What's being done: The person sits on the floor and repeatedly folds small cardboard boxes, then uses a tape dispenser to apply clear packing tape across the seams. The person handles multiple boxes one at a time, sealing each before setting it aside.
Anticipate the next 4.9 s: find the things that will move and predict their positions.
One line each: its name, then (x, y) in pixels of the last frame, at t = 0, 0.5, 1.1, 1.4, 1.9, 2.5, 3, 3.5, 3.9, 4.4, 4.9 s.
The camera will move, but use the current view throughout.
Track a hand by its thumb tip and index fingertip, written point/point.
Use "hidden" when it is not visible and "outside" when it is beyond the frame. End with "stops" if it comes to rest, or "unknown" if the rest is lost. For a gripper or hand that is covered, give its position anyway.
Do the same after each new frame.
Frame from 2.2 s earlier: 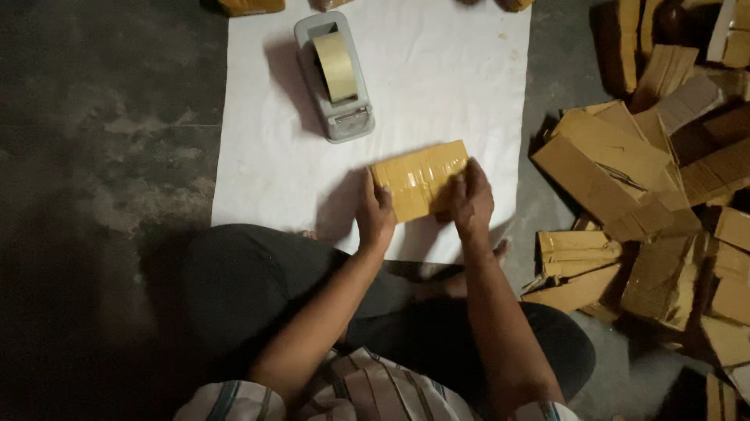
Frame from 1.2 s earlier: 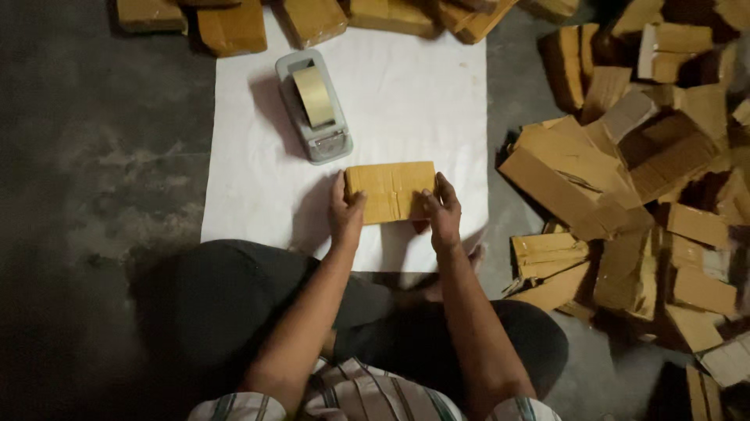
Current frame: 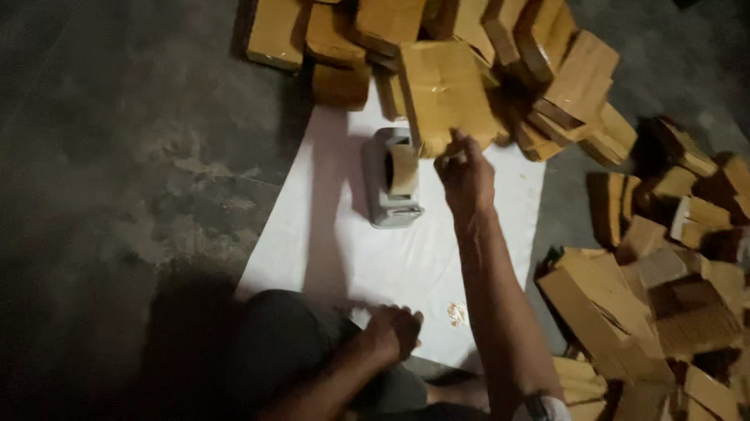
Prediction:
narrow flattened cardboard box: hidden hidden hidden hidden hidden hidden hidden hidden hidden (557, 302) (516, 328)
large flattened brown carton: (592, 327) (592, 327) (592, 327) (592, 327) (592, 327) (592, 327) (592, 327) (592, 327) (592, 327) (619, 310) (716, 375)
left hand: (420, 345)/(412, 325) (423, 338)/(414, 319) (420, 330)/(419, 314) (432, 371)/(412, 360) (446, 391)/(416, 384) (453, 408)/(436, 385) (454, 394)/(430, 381) (449, 386)/(426, 382) (443, 381)/(428, 383) (448, 373)/(436, 376) (449, 377)/(436, 379)
right hand: (468, 139)/(455, 136) (464, 96)/(447, 84) (522, 399)/(527, 388) (495, 393)/(501, 388) (481, 387)/(488, 374) (482, 393)/(492, 371) (490, 383)/(496, 379) (488, 391)/(495, 382) (529, 355)/(529, 339) (566, 329)/(571, 326) (531, 362)/(537, 344)

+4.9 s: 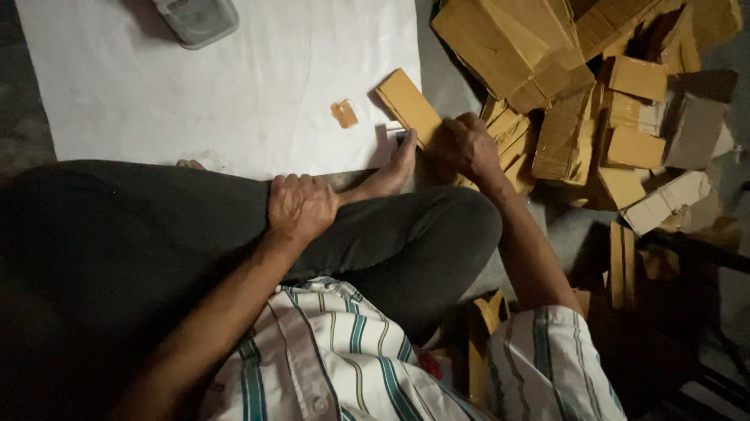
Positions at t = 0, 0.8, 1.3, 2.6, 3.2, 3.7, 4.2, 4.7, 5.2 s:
narrow flattened cardboard box: (410, 108) (416, 109) (416, 109) (411, 111) (545, 183) (595, 283) (606, 284) hidden hidden
folded yellow-brown cardboard piece: hidden (494, 36) (483, 33) (408, 100) hidden hidden hidden hidden hidden
flat orange-brown cardboard piece: (508, 187) (508, 187) (508, 187) (508, 187) (508, 187) (508, 187) (508, 187) (508, 187) (534, 178)
right hand: (440, 143)/(446, 120) (463, 97)/(464, 91) (497, 54)/(521, 23) (418, 144)/(435, 127) (534, 202)/(536, 196) (579, 270)/(569, 258) (501, 219)/(513, 204) (571, 243)/(595, 233) (508, 185)/(516, 214)

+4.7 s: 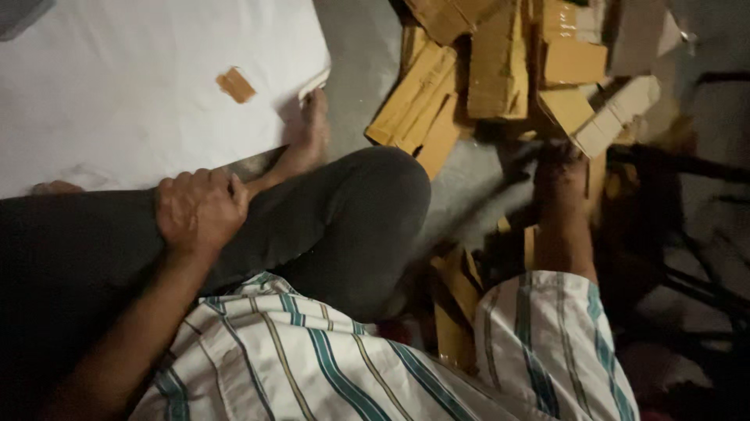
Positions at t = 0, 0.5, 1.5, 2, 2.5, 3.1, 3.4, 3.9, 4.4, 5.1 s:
small cardboard box with loose flaps: hidden hidden hidden (425, 65) (421, 46) (439, 3) outside outside outside outside
flat orange-brown cardboard piece: (439, 138) (459, 107) hidden hidden hidden hidden hidden hidden hidden hidden
creased flattened cardboard box: (412, 96) (412, 96) (387, 71) (616, 108) hidden hidden hidden hidden hidden hidden
left hand: (233, 179)/(219, 183) (241, 177)/(228, 184) (247, 174)/(235, 183) (243, 175)/(230, 184) stops
right hand: (540, 164)/(564, 147) (452, 117)/(471, 147) (424, 115)/(427, 83) (529, 102)/(557, 78) (400, 83)/(466, 44) (506, 57)/(449, 35) (412, 57)/(407, 70) (331, 16)/outside (334, 5)/outside (322, 19)/(324, 11)

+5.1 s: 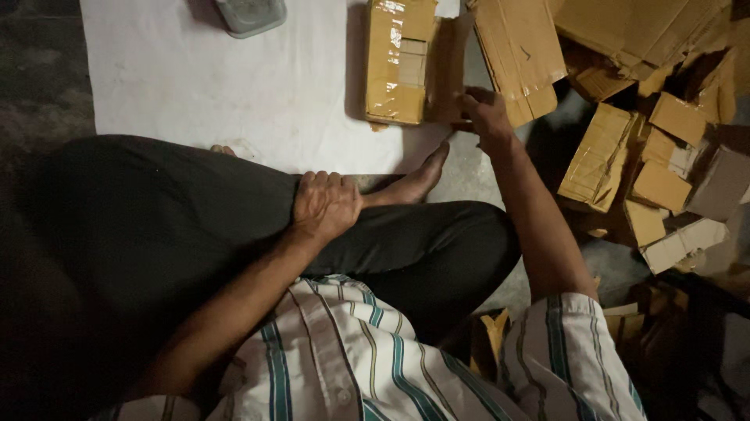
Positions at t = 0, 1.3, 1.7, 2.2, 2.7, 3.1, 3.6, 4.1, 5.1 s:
small cardboard box with loose flaps: (408, 61) (372, 96) (375, 111) (377, 121) (369, 98) (373, 87) (359, 99) (352, 117) (363, 127)
left hand: (353, 191)/(341, 194) (352, 116)/(326, 51) (324, 123)/(316, 114) (372, 79)/(399, 46) (352, 36)/(361, 9) (364, 53)/(391, 19) (329, 77)/(380, 21) (359, 66)/(347, 32) (357, 88)/(371, 73)
right hand: (459, 95)/(457, 89) (423, 94)/(442, 62) (374, 125)/(384, 96) (384, 109)/(410, 81) (422, 90)/(433, 80) (365, 131)/(374, 118) (349, 170)/(368, 119) (347, 138)/(355, 119) (343, 143)/(353, 83)

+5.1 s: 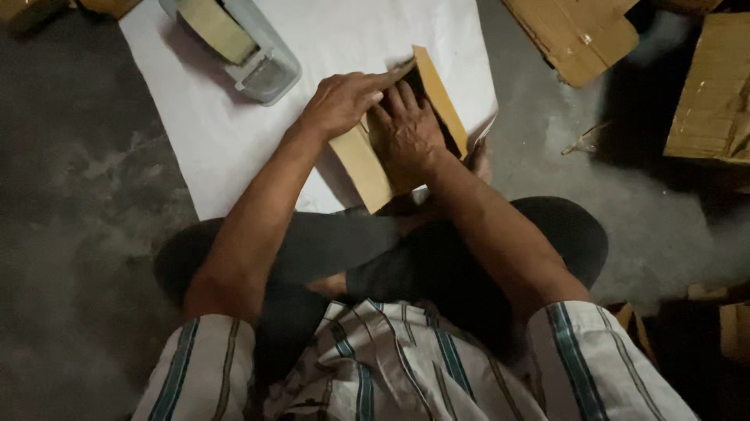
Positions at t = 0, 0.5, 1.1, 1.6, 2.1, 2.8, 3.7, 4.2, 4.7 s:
small cardboard box with loose flaps: (396, 131) (396, 124) (383, 115) (361, 104) (349, 108) (342, 118) (340, 110) (366, 94) (372, 51)
left hand: (377, 98)/(387, 78) (364, 87)/(369, 53) (394, 166)/(388, 157) (395, 142)/(381, 127) (379, 119)/(379, 112) (380, 129)/(378, 120) (366, 128)/(309, 103) (387, 84)/(363, 13) (395, 91)/(372, 69)
right hand: (379, 152)/(373, 95) (408, 137)/(405, 114) (414, 125)/(407, 117) (411, 96)/(412, 92) (403, 138)/(396, 120) (391, 131)/(391, 114) (384, 109)/(415, 66) (416, 102)/(428, 84) (396, 102)/(413, 66)

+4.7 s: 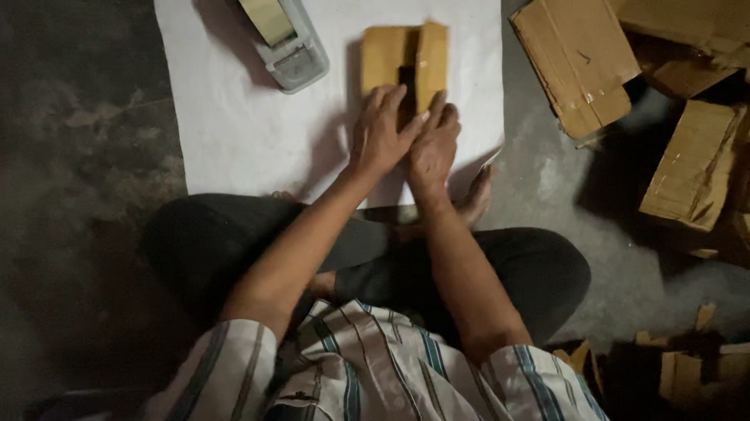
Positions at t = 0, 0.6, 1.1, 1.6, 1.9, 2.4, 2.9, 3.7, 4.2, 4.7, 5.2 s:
small cardboard box with loose flaps: (404, 72) (373, 91) (368, 92) (371, 91) (368, 86) (368, 91) (380, 120) (396, 129) (379, 107) stops
left hand: (420, 115)/(402, 90) (374, 88)/(380, 100) (384, 113)/(380, 84) (366, 118)/(319, 82) (358, 120)/(326, 90) (393, 143)/(326, 90) (381, 145)/(353, 96) (391, 183)/(368, 94) (378, 157)/(333, 72) (366, 159)/(328, 71) (354, 150)/(326, 70)
right hand: (415, 124)/(439, 95) (395, 129)/(414, 91) (384, 138)/(420, 97) (375, 143)/(413, 91) (366, 139)/(383, 99) (406, 128)/(400, 118) (435, 95)/(423, 81) (416, 106)/(428, 66) (419, 115)/(434, 90) (417, 115)/(425, 95) (396, 138)/(429, 64)

